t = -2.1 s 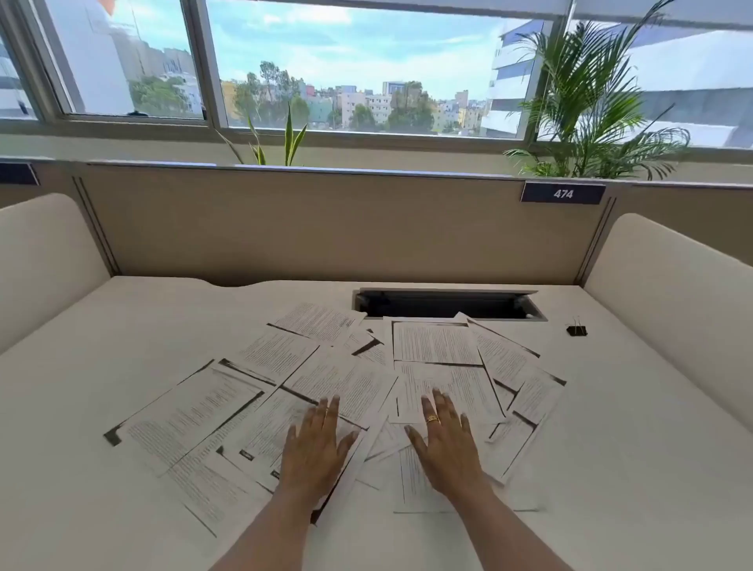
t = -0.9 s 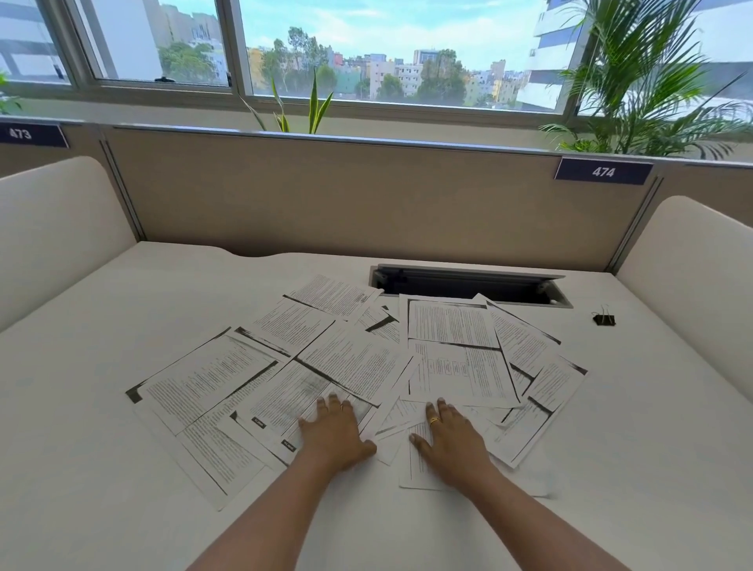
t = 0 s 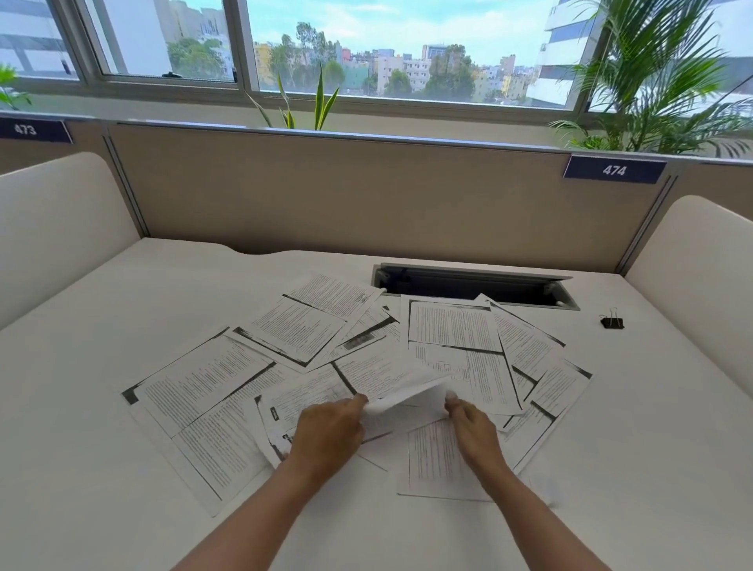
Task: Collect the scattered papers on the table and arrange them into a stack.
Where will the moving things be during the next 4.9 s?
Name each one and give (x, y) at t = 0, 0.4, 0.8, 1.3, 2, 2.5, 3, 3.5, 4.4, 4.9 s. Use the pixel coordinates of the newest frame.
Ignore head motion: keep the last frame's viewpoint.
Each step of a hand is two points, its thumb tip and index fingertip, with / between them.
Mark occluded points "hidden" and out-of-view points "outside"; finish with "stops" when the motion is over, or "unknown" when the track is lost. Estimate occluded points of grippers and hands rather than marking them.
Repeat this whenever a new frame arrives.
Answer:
printed sheets with tables: (351, 391) (389, 403) (395, 397) (402, 397) (367, 403) (368, 402) (365, 402) (380, 407) (362, 439) (356, 497)
printed sheet with flowchart: (458, 347) (458, 347) (458, 347) (458, 347) (458, 347) (468, 342) (487, 335) (439, 313) (388, 381) (417, 409)
left hand: (353, 444)/(363, 426) (371, 468)/(380, 432) (322, 405)/(292, 381) (319, 409)/(323, 398) (290, 411)/(289, 397) (288, 411)/(290, 397) (285, 411)/(286, 396) (314, 409)/(322, 400) (320, 424)/(335, 421) (311, 434)/(322, 430)
right hand: (448, 391)/(445, 400) (468, 423)/(464, 413) (474, 422)/(474, 404) (481, 422)/(480, 408) (481, 409)/(523, 396) (487, 416)/(525, 401) (540, 373)/(535, 370) (400, 368)/(395, 351) (390, 329)/(379, 333) (500, 355)/(491, 351)

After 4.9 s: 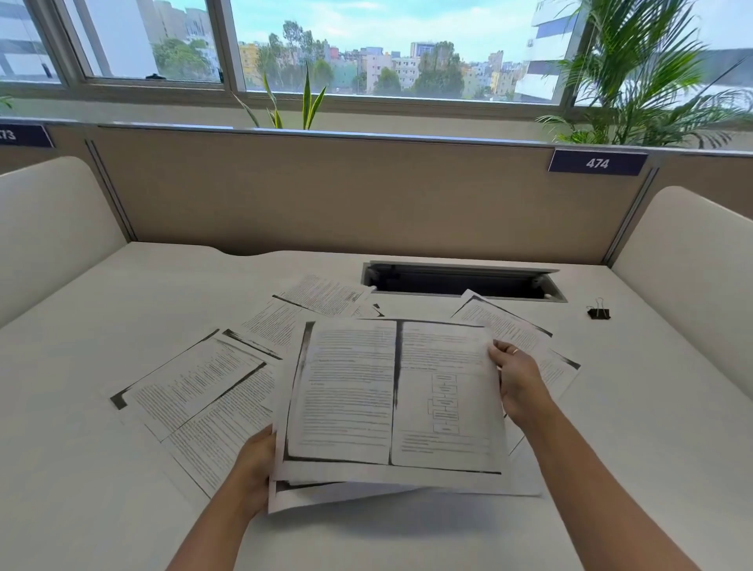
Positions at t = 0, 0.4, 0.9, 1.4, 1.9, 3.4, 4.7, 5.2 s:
printed sheets with tables: (347, 492) (292, 442) (385, 502) (390, 487) hidden hidden hidden hidden
printed sheet with flowchart: (394, 400) (407, 433) (391, 426) (388, 409) (402, 432) (404, 428) (463, 401) (462, 403)
left hand: (301, 432)/(312, 428) (298, 421)/(310, 420) (307, 432)/(312, 423) (306, 424)/(316, 420) (272, 416)/(267, 405) (279, 395)/(270, 388) (372, 416)/(349, 369) (367, 404)/(347, 370)
right hand: (487, 348)/(478, 345) (486, 375)/(475, 364) (465, 377)/(466, 360) (460, 394)/(454, 388) (476, 418)/(472, 406) (477, 421)/(472, 411) (528, 423)/(523, 408) (527, 421)/(524, 408)

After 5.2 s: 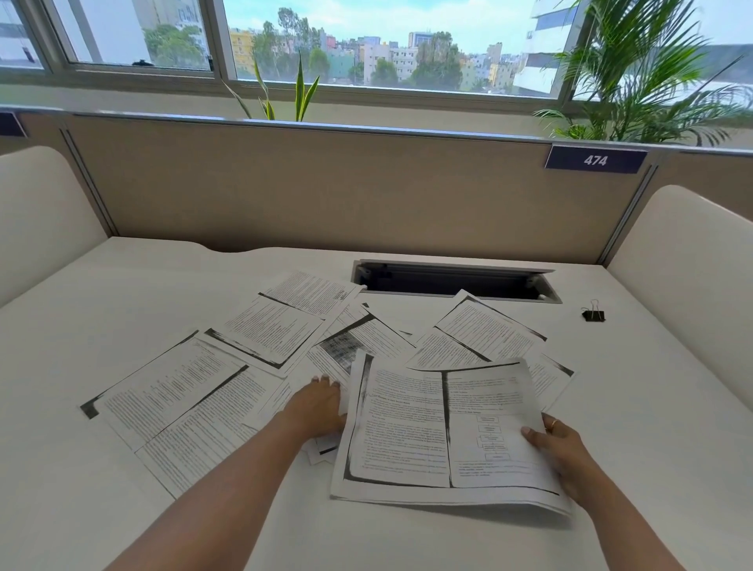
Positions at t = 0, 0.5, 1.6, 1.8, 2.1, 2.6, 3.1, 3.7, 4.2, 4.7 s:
printed sheet with flowchart: (446, 430) (451, 416) (414, 361) (431, 342) (442, 342) (412, 381) (488, 417) (504, 407) hidden hidden
printed sheet with dark picture: (344, 353) (341, 352) (334, 359) (333, 343) (300, 316) (345, 344) (367, 391) (390, 409) (385, 443) (384, 454)
left hand: (353, 412)/(333, 375) (358, 417)/(334, 391) (325, 387)/(333, 390) (307, 368)/(314, 380) (276, 339)/(281, 347) (362, 372)/(371, 355) (449, 442)/(435, 400) (307, 371)/(296, 365) (313, 421)/(318, 404) (326, 433)/(326, 412)
right hand: (518, 431)/(516, 416) (523, 425)/(517, 411) (459, 405)/(464, 398) (475, 393)/(477, 384) (485, 395)/(487, 385) (469, 408)/(471, 391) (473, 424)/(468, 411) (487, 424)/(474, 411) (467, 407)/(459, 416) (457, 433)/(459, 428)

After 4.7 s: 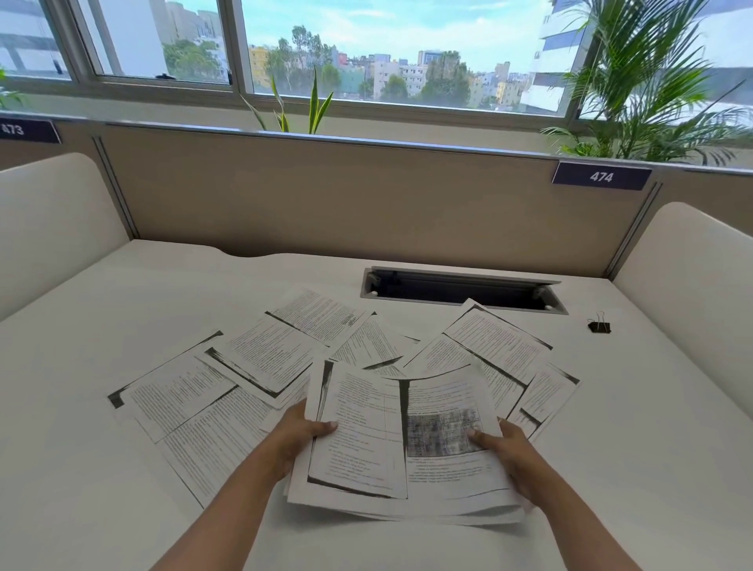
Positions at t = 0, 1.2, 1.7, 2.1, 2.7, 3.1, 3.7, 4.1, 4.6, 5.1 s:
printed sheet with dark picture: (404, 436) (408, 438) (408, 438) (403, 434) (441, 431) (455, 398) (464, 386) (459, 387) (464, 470) (462, 491)
printed sheets with library stamp: (296, 330) (300, 324) (299, 326) (288, 338) (344, 402) (363, 400) (361, 379) (357, 393) (358, 391) (363, 396)
left hand: (339, 429)/(339, 410) (279, 385)/(287, 369) (278, 375)/(285, 372) (312, 361)/(319, 367) (421, 410)/(413, 376) (376, 388)/(365, 373) (316, 400)/(322, 400) (323, 420)/(327, 409) (320, 422)/(324, 407) (317, 423)/(321, 408)
right hand: (464, 434)/(466, 430) (469, 436)/(470, 430) (471, 437)/(471, 431) (464, 434)/(465, 424) (450, 441)/(450, 429) (451, 439)/(453, 426) (461, 429)/(457, 417) (455, 434)/(453, 423) (480, 399)/(485, 377) (438, 399)/(437, 397)

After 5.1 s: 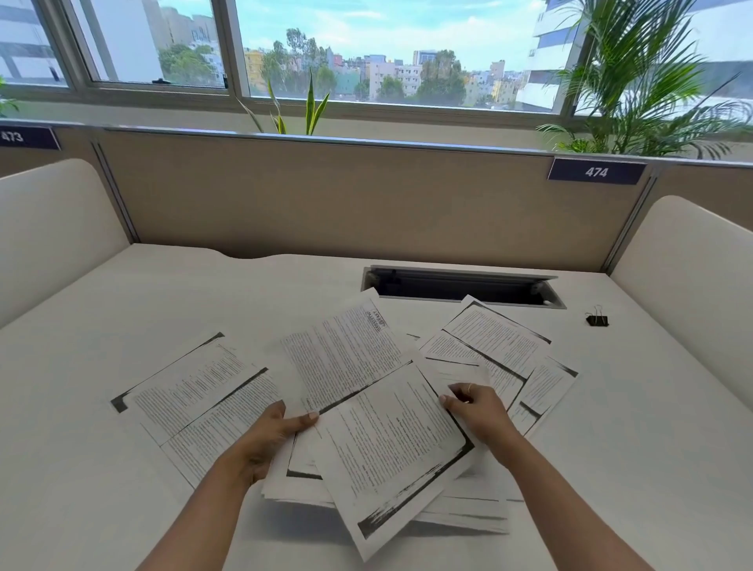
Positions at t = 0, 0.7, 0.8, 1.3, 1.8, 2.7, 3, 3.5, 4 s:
printed sheet with dark picture: (465, 483) (335, 450) (329, 457) hidden hidden hidden hidden hidden hidden
printed sheets with library stamp: (366, 389) (411, 381) (404, 386) (395, 398) (380, 389) (393, 372) (390, 369) (403, 387) (411, 391)
left hand: (320, 419)/(324, 405) (312, 404)/(321, 401) (314, 406)/(325, 402) (326, 422)/(332, 408) (300, 411)/(307, 390) (327, 397)/(322, 368) (316, 386)/(322, 372) (292, 410)/(294, 396) (291, 433)/(265, 401)
right hand: (440, 394)/(439, 391) (411, 438)/(415, 434) (394, 445)/(401, 443) (368, 454)/(372, 458) (468, 395)/(485, 385) (468, 377)/(465, 367) (469, 385)/(461, 373) (473, 406)/(471, 398) (475, 416)/(476, 407)

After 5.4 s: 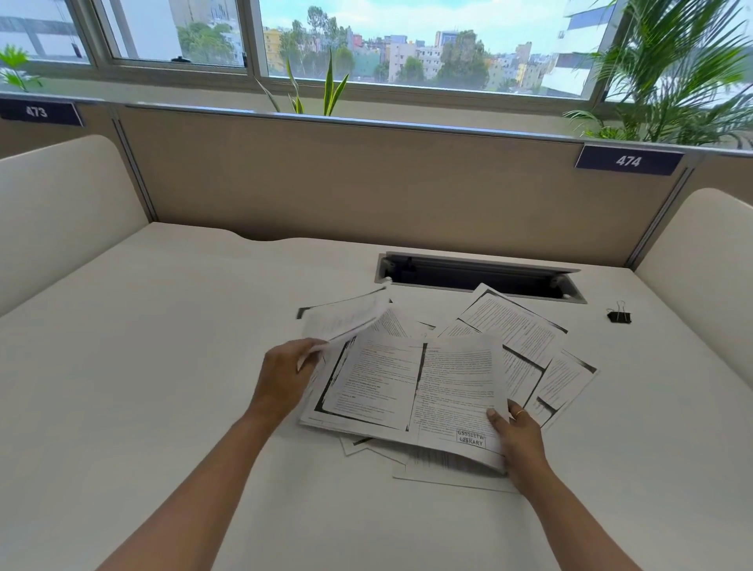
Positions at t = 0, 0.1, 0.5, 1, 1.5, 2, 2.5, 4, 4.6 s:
printed sheets with library stamp: (418, 387) (418, 390) (459, 434) (475, 436) (460, 450) (413, 416) (413, 391) (339, 470) hidden
printed sheet with black corner: (344, 323) (372, 340) (382, 387) (379, 392) (381, 387) (378, 365) (383, 334) (375, 386) (403, 376)
left hand: (316, 352)/(327, 341) (328, 368)/(350, 362) (291, 400)/(325, 408) (287, 401)/(299, 420) (289, 408)/(301, 420) (287, 381)/(305, 365) (349, 385)/(364, 362) (288, 338)/(281, 325) (308, 362)/(294, 357)
right hand: (485, 412)/(487, 397) (485, 410)/(486, 397) (493, 408)/(487, 399) (497, 407)/(481, 401) (493, 401)/(476, 399) (495, 403)/(481, 397) (495, 400)/(480, 394) (477, 405)/(459, 404) (495, 393)/(476, 385)

